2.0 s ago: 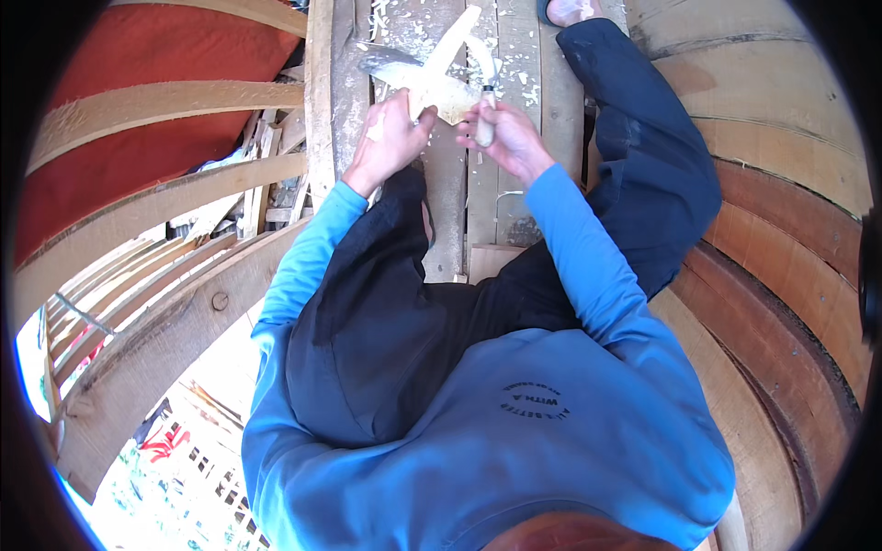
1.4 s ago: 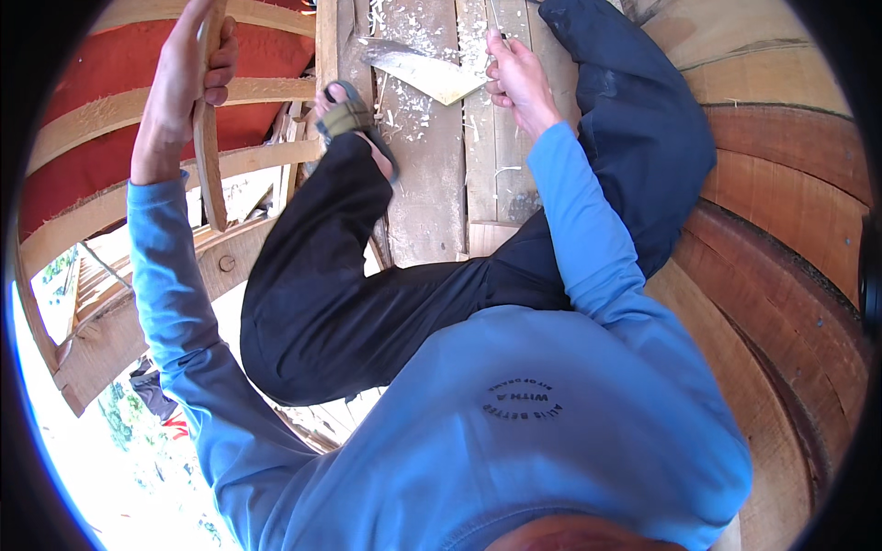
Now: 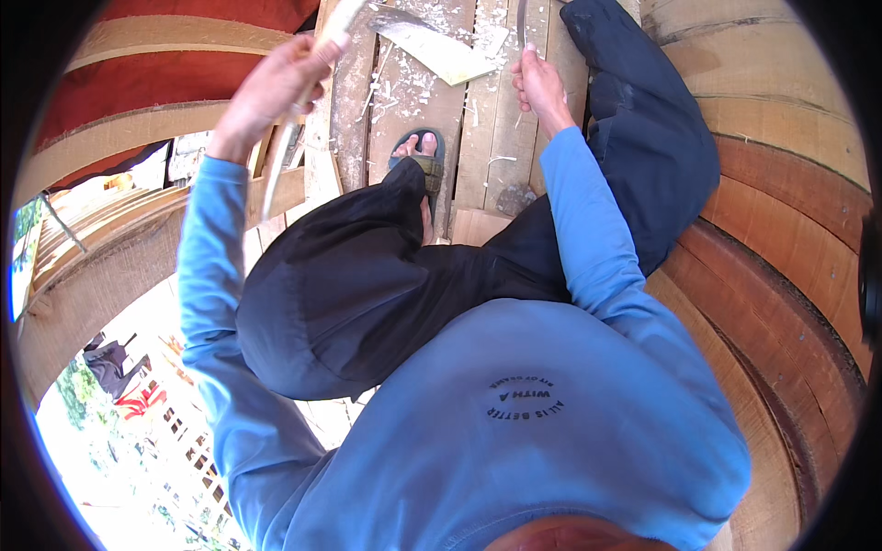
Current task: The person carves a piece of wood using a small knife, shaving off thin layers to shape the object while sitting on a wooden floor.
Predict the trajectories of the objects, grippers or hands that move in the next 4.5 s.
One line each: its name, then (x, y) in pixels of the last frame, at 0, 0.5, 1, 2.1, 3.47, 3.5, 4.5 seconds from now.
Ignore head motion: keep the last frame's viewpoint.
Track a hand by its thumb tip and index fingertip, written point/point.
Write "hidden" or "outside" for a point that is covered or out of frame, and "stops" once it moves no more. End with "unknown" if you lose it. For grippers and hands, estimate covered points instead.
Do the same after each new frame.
pointed flat piece of carved wood: (303, 85) (417, 107) (433, 130) (441, 127) (432, 121) (435, 130) (437, 111)
small knife with curved blade: (524, 44) (507, 83) (481, 93) (485, 79) (471, 76) (472, 94) hidden
left hand: (342, 42)/(327, 64) (434, 109)/(414, 108) (438, 116)/(442, 143) (443, 121)/(440, 143) (438, 115)/(437, 137) (438, 117)/(437, 140) (438, 110)/(437, 140)
right hand: (519, 47)/(509, 70) (503, 91)/(508, 104) (481, 98)/(500, 117) (485, 90)/(503, 110) (474, 90)/(493, 103) (474, 97)/(494, 109) (483, 87)/(489, 84)

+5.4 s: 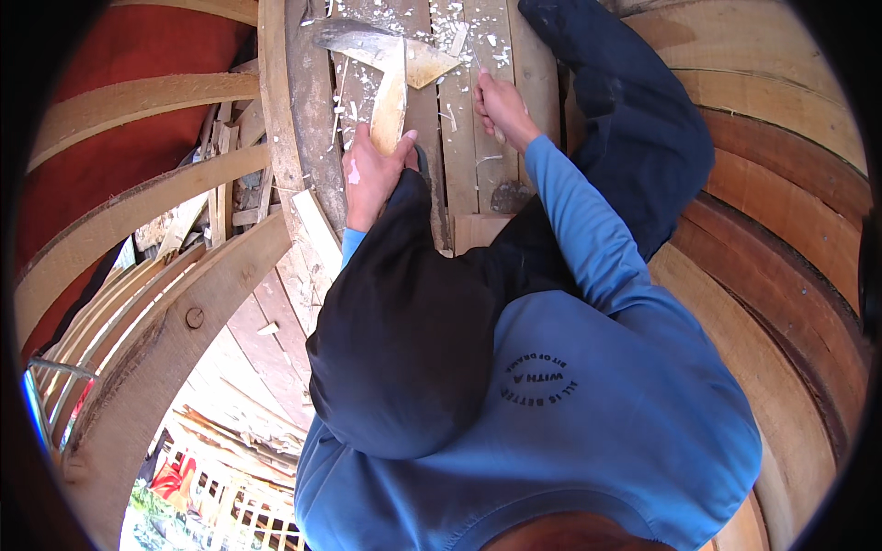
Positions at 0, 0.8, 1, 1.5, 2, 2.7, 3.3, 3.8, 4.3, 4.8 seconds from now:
pointed flat piece of carved wood: (387, 127) (394, 137) (399, 138) (392, 135) (401, 142) (396, 134) (367, 130) (335, 78) (376, 67) (382, 65)
small knife with curved blade: (481, 72) (473, 66) (477, 62) (487, 62) (483, 61) (487, 66) (493, 73) (494, 76) (500, 77) (496, 84)
left hand: (412, 135)/(376, 136) (407, 147)/(385, 143) (407, 151)/(392, 145) (397, 146)/(379, 139) (413, 149)/(394, 147) (401, 128)/(413, 144) (367, 120)/(370, 120) (329, 63)/(334, 58) (370, 51)/(371, 43) (378, 50)/(380, 41)
right hand: (480, 70)/(478, 100) (444, 82)/(441, 74) (442, 76)/(444, 66) (459, 69)/(443, 69) (452, 72)/(449, 68) (468, 71)/(465, 82) (474, 78)/(477, 90) (477, 80)/(479, 89) (481, 80)/(482, 89) (476, 89)/(476, 94)

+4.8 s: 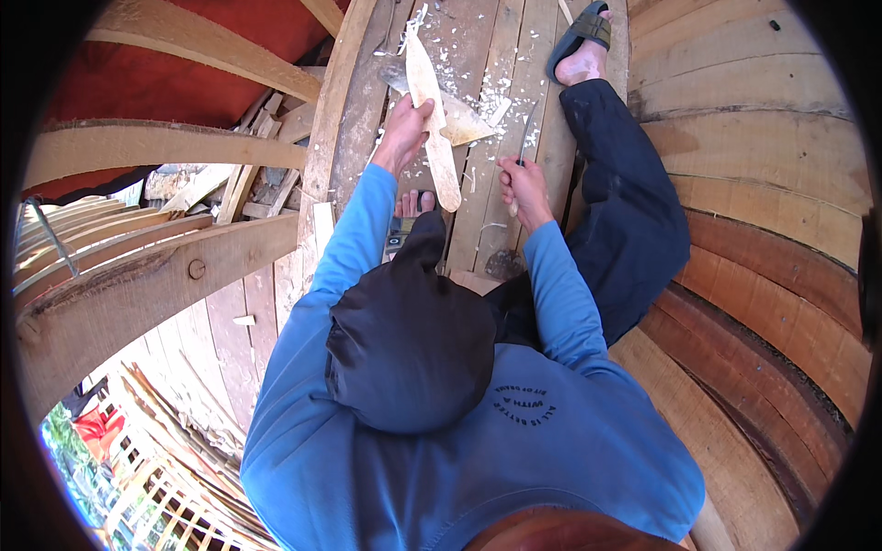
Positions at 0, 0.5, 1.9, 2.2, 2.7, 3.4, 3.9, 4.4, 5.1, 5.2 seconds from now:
pointed flat piece of carved wood: (430, 114) (428, 117) (428, 120) (424, 121) (432, 126) (425, 122) (434, 156) (434, 178) (435, 188) (434, 180)
small knife with curved blade: (520, 160) (516, 159) (518, 161) (516, 160) (515, 161) (517, 161) (488, 145) (489, 159) (502, 146) (482, 171)
left hand: (432, 100)/(435, 93) (432, 103)/(433, 96) (432, 100)/(439, 105) (425, 90)/(430, 119) (432, 93)/(440, 121) (435, 120)/(418, 110) (444, 158)/(425, 158) (445, 182)/(431, 186) (439, 194)/(428, 194) (440, 194)/(429, 192)
right hand: (502, 160)/(501, 164) (499, 162)/(496, 166) (498, 163)/(498, 167) (497, 163)/(497, 167) (498, 163)/(497, 167) (501, 159)/(497, 167) (491, 153)/(495, 174) (488, 163)/(498, 185) (492, 157)/(501, 179) (486, 168)/(495, 188)

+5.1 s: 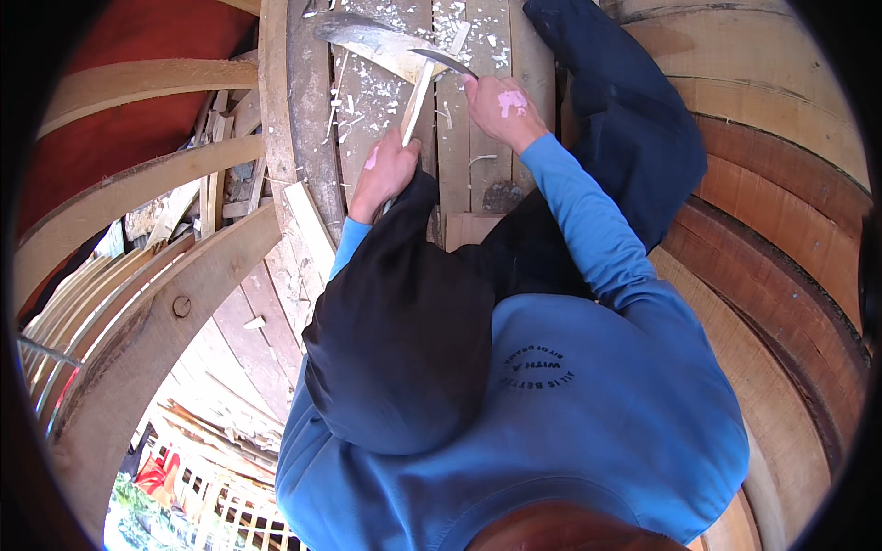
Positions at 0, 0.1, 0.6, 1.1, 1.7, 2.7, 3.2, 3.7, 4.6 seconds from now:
small knife with curved blade: (469, 73) (453, 105) (453, 108) (462, 102) (476, 82) (463, 107) (462, 117) (460, 113) (478, 86)
right hand: (460, 88)/(476, 109) (457, 101)/(472, 120) (459, 103)/(478, 121) (466, 105)/(485, 124) (468, 103)/(483, 121) (464, 108)/(481, 127) (464, 110)/(479, 128) (466, 101)/(484, 122) (470, 101)/(489, 121)

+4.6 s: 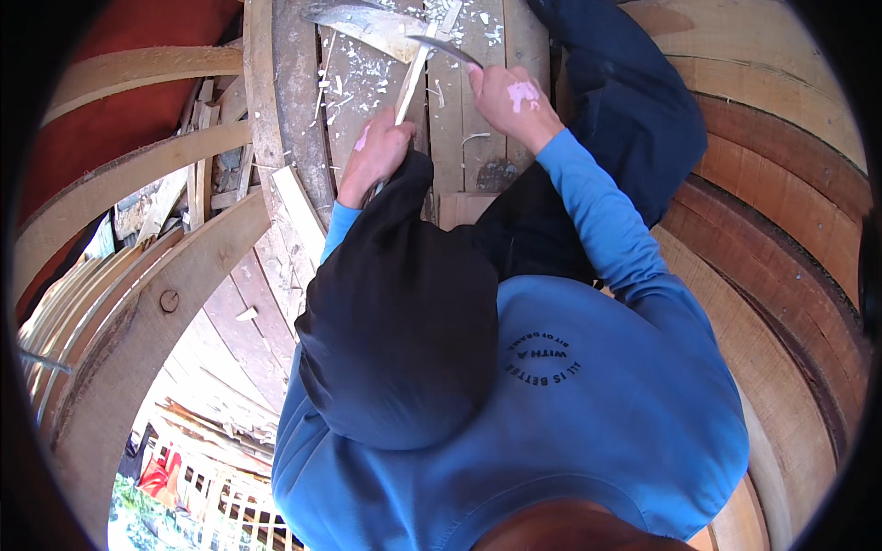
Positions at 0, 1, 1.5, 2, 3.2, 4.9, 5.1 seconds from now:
small knife with curved blade: (473, 62) (468, 84) (463, 93) (452, 96) (461, 96) (474, 54) (452, 90)
right hand: (465, 76)/(484, 98) (465, 98)/(479, 117) (463, 94)/(476, 113) (458, 90)/(472, 110) (464, 89)/(480, 111) (461, 76)/(480, 87) (450, 95)/(471, 108)

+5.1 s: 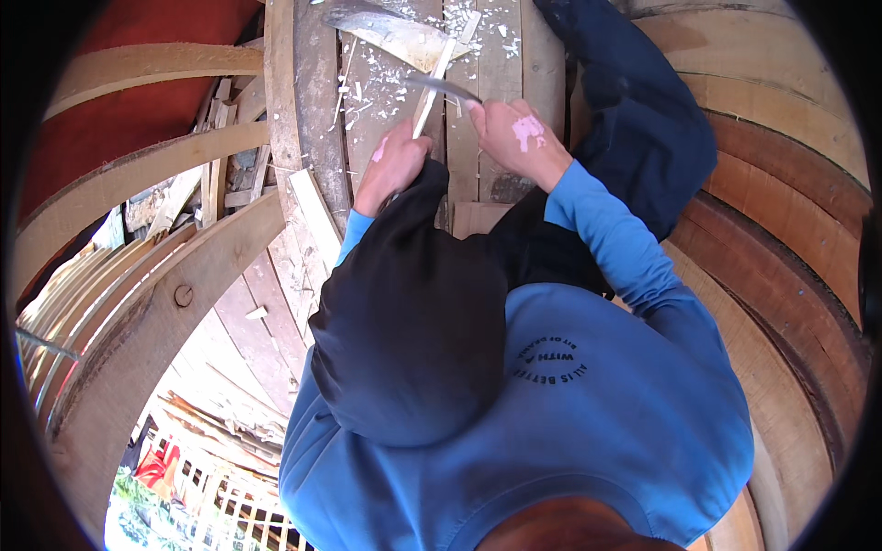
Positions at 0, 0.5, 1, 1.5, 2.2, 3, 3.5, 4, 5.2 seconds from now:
pointed flat piece of carved wood: (419, 124) (419, 124) (416, 124) (414, 124) (416, 122) (382, 58) (388, 47) (370, 43) (390, 42)
small knife with curved blade: (471, 98) (480, 88) (487, 79) (502, 67) (520, 38) (523, 34) (538, 33) (511, 59) (486, 107)
left hand: (425, 138)/(418, 136) (425, 135)/(418, 134) (423, 140)/(420, 139) (419, 140)/(418, 143) (421, 139)/(417, 142) (391, 58)/(408, 57) (389, 34)/(423, 33) (354, 3)/(393, 1) outside
right hand: (469, 102)/(490, 116) (475, 93)/(495, 109) (477, 99)/(497, 118) (481, 88)/(497, 107) (501, 54)/(522, 64) (498, 40)/(488, 47) (511, 38)/(501, 45) (482, 66)/(476, 67) (443, 139)/(453, 130)

